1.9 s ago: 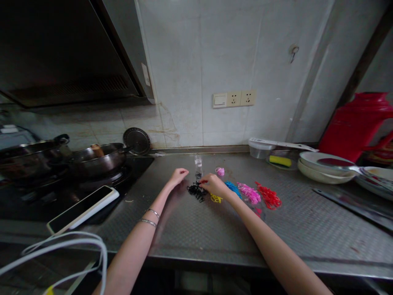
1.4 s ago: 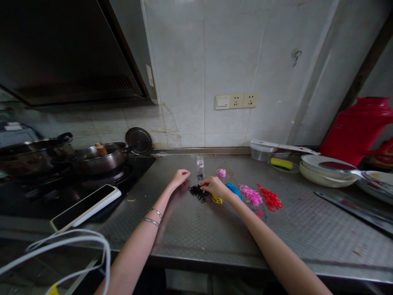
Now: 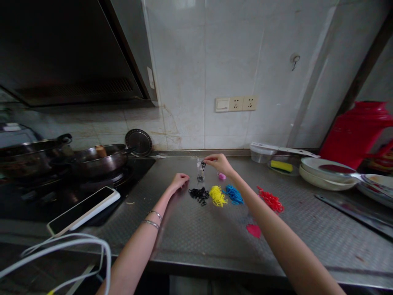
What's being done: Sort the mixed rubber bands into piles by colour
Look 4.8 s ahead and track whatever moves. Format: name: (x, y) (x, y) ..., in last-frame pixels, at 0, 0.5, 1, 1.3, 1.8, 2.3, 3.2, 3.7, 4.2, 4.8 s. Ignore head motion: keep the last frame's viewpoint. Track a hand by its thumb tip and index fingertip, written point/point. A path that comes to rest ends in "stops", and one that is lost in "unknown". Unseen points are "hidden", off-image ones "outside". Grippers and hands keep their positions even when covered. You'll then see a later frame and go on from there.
small bunch of black rubber bands: (203, 166) (200, 156) (197, 159) (198, 159) (198, 159) (198, 159) (199, 158) (199, 156) (200, 178) hidden
left hand: (189, 179)/(190, 179) (188, 179)/(190, 179) (188, 179)/(190, 179) (188, 179)/(190, 179) (186, 174)/(189, 172) (192, 163)/(194, 160) (197, 160)/(197, 157) (198, 156)/(199, 153) (195, 157)/(196, 155) (193, 180)/(196, 180)
right hand: (204, 161)/(203, 162) (201, 152)/(200, 153) (200, 156)/(199, 156) (201, 156)/(201, 157) (213, 164)/(211, 166) (214, 170)/(213, 171) (213, 171)/(211, 172) (213, 171)/(211, 172) (213, 172)/(211, 173) (200, 194)/(198, 188)

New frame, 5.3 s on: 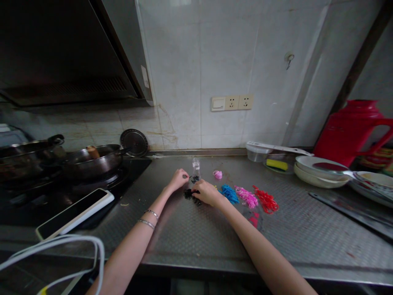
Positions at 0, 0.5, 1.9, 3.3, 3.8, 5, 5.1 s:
black rubber band: (186, 176) (191, 154) hidden hidden hidden hidden hidden
small bunch of black rubber bands: (193, 193) (191, 192) (194, 177) hidden hidden hidden hidden
black rubber band: hidden hidden hidden (192, 181) (192, 181) (184, 165) (184, 160)
left hand: (189, 179)/(190, 179) (192, 155)/(193, 155) (180, 174)/(182, 173) (191, 179)/(192, 178) (193, 182)/(193, 182) (181, 166)/(182, 167) (181, 161)/(182, 162)
right hand: (193, 194)/(191, 193) (193, 194)/(190, 192) (193, 173)/(192, 172) (206, 175)/(202, 174) (201, 196)/(195, 191) (200, 195)/(198, 193) (200, 194)/(198, 193)

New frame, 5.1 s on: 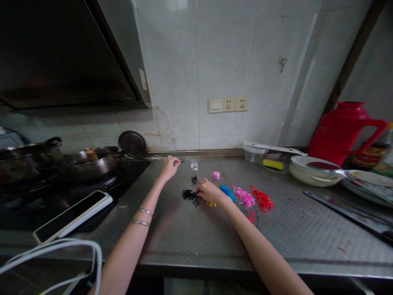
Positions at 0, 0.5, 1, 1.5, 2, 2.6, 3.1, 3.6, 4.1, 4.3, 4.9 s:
black rubber band: (182, 161) (193, 158) hidden hidden hidden hidden hidden hidden hidden hidden hidden
small bunch of black rubber bands: (196, 193) (196, 193) (194, 192) (192, 186) (193, 180) (195, 155) (191, 161) (191, 161) (191, 162) (191, 161) (195, 177)
left hand: (179, 162)/(180, 163) (193, 156)/(193, 158) (180, 163)/(184, 161) (176, 173)/(180, 171) (177, 176)/(180, 175) (176, 177)/(179, 175) (176, 177)/(180, 175) (185, 171)/(185, 168) (190, 166)/(190, 162) (190, 165)/(190, 164) (190, 158)/(191, 159)
right hand: (198, 195)/(197, 194) (198, 194)/(196, 194) (196, 192)/(194, 192) (196, 186)/(192, 185) (196, 181)/(194, 179) (197, 155)/(196, 153) (196, 157)/(194, 156) (205, 167)/(203, 166) (208, 170)/(206, 169) stops

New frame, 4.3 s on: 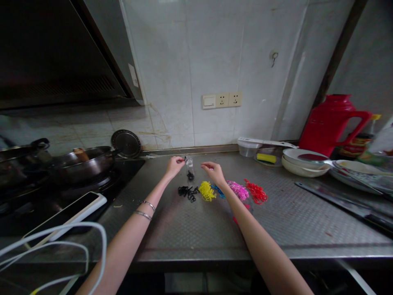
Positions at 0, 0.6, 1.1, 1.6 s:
small bunch of black rubber bands: (185, 158) (190, 174) stops
left hand: (185, 162)/(185, 161) (184, 155)/(185, 156) (187, 176)/(187, 177) (197, 191)/(197, 190)

